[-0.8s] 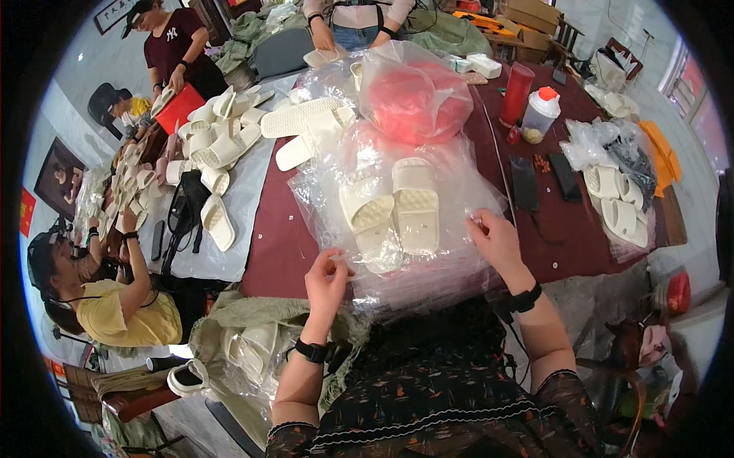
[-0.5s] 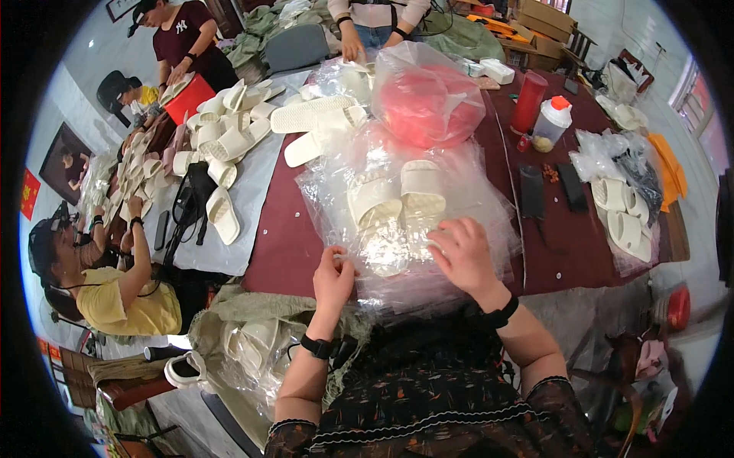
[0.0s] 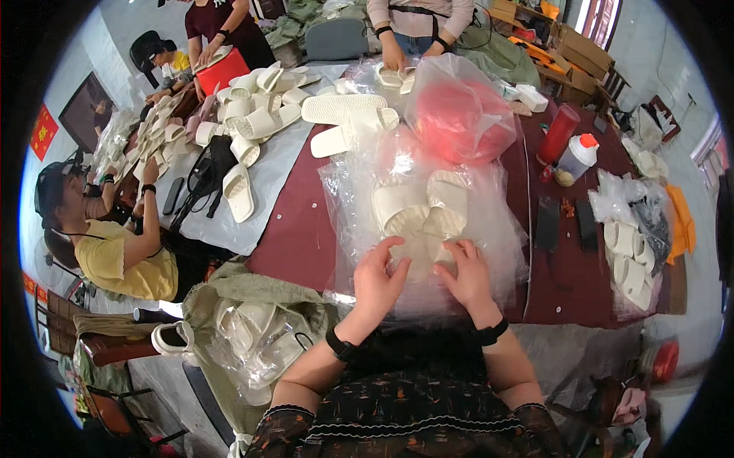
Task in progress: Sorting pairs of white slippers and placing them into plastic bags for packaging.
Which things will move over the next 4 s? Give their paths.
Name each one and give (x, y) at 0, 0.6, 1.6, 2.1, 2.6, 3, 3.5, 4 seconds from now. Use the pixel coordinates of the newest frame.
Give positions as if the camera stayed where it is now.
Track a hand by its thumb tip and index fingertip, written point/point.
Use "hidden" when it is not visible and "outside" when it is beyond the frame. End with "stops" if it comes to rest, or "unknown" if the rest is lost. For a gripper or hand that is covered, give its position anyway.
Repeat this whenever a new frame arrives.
pair of white slippers in clear plastic bag: (421, 223) (418, 229) (395, 240) (228, 310) (245, 340) (226, 334) stops
white slipper: (351, 134) (351, 134) (351, 134) (351, 134) (351, 134) (351, 134) (357, 130) (358, 118)
left hand: (408, 262)/(397, 245) (388, 271)/(376, 253) (395, 294)/(393, 266) (215, 340)/(209, 326) (268, 336)/(234, 326) (291, 276)/(268, 254) (345, 139)/(341, 141) (347, 121)/(348, 124)
right hand: (439, 268)/(447, 245) (436, 273)/(447, 250) (439, 264)/(444, 249) (457, 259)/(458, 243) (438, 271)/(444, 252) (433, 279)/(439, 258) (430, 278)/(438, 263) (432, 281)/(437, 267)

